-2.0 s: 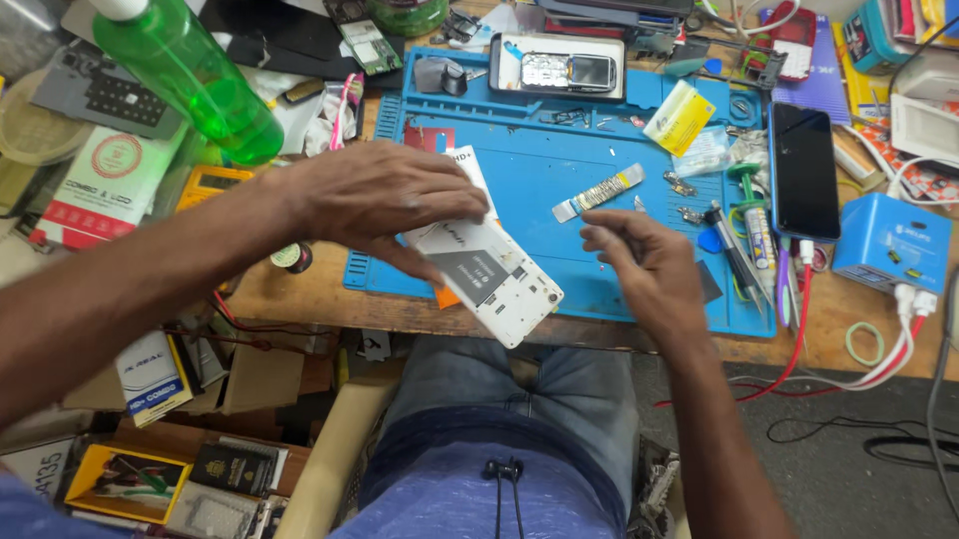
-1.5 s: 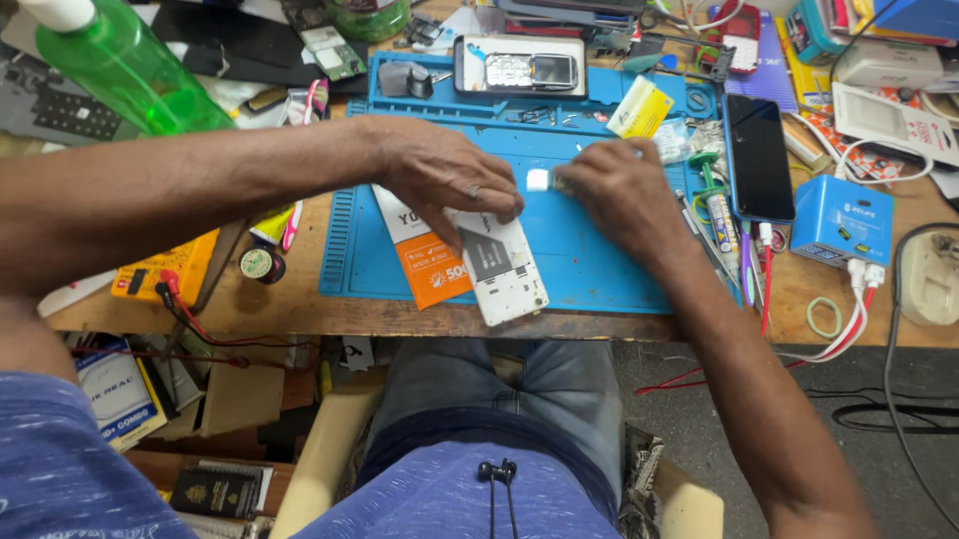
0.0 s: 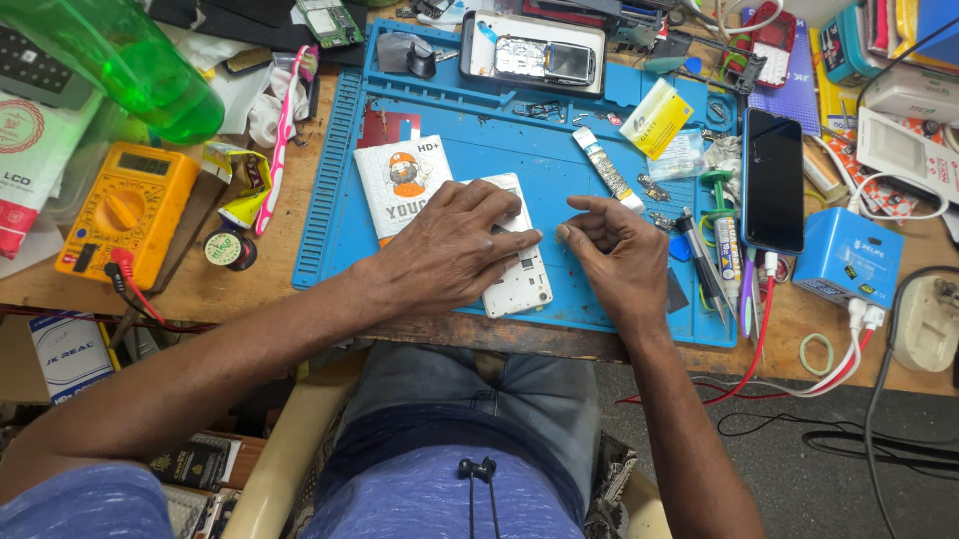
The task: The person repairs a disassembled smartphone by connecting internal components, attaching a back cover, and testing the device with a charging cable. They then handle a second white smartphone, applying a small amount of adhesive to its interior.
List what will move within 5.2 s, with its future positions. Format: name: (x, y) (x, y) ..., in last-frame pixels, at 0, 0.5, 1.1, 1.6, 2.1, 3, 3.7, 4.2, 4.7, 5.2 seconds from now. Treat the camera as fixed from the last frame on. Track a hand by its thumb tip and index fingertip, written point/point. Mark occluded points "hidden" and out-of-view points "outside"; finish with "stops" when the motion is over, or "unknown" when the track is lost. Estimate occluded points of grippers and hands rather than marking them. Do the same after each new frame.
syringe with green plunger: (721, 223) (721, 223) (721, 223) (721, 223) (721, 223) (721, 223) (721, 223) (721, 223) (745, 216) (714, 202)
tiny phone component: hidden (559, 234) (557, 236) (556, 235) (556, 237) (563, 241) (556, 235) (576, 225) stops
left hand: (507, 270)/(536, 238) (525, 269)/(547, 233) (519, 270)/(544, 231) (519, 271)/(542, 241) (517, 266)/(542, 237) (527, 244)/(557, 236) (510, 246)/(546, 237) (540, 241)/(581, 238) (532, 242)/(567, 230) (528, 243)/(562, 229)
right hand: (563, 232)/(573, 202) (565, 233)/(566, 204) (568, 232)/(573, 209) (586, 284)/(560, 253) (581, 287)/(557, 258) (579, 283)/(558, 245) (601, 263)/(596, 235) (837, 235)/(846, 217) (738, 221)/(758, 194) (687, 209)/(830, 176)

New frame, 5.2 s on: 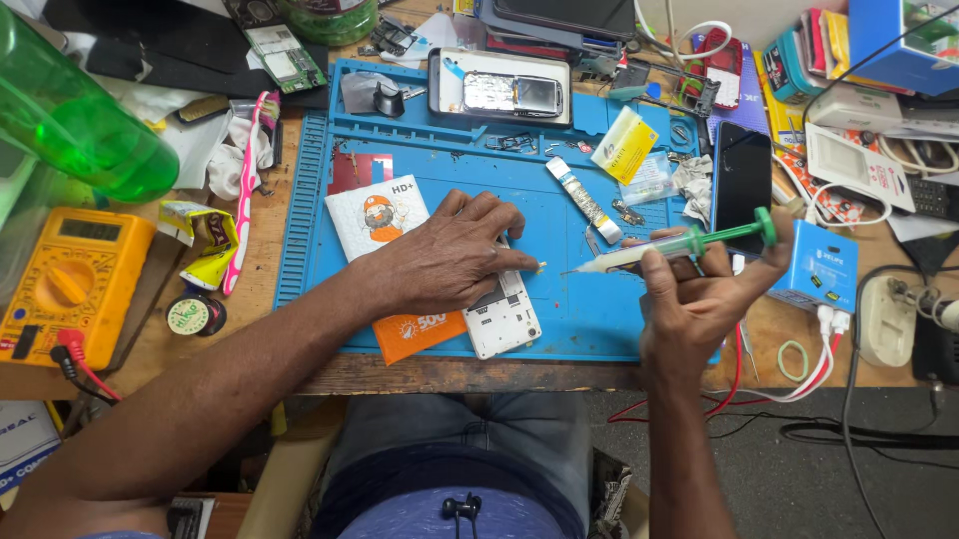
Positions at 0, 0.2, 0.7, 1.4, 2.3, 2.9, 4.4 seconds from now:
syringe with green plunger: (674, 246) (646, 247) (637, 251) (633, 248) (674, 228) stops
right hand: (649, 252)/(779, 219) (620, 256)/(738, 230) (612, 258)/(727, 235) (613, 261)/(728, 237) (629, 274)/(633, 266) (534, 313)/(536, 298) (541, 288)/(548, 283)

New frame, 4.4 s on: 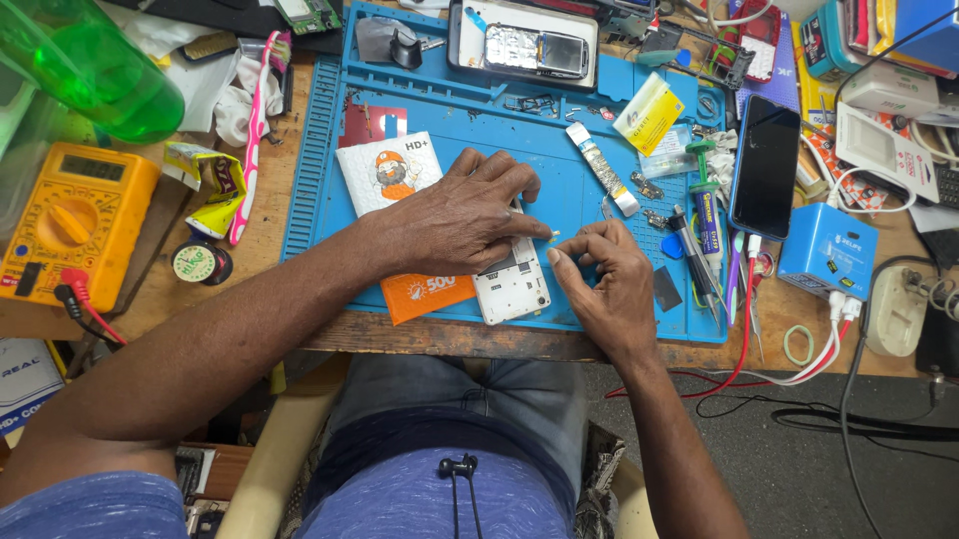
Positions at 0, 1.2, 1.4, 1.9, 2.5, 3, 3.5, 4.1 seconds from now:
left hand: (505, 252)/(541, 238) (504, 252)/(543, 238) (503, 251)/(542, 238) (506, 250)/(541, 239) (503, 250)/(542, 237) (505, 253)/(541, 238) (505, 252)/(541, 239) (462, 283)/(496, 169)
right hand: (552, 257)/(559, 253) (565, 278)/(564, 250) (546, 292)/(548, 256) (544, 300)/(553, 260) (537, 315)/(555, 262) (535, 319)/(553, 265) (533, 325)/(553, 261) (540, 219)/(515, 151)

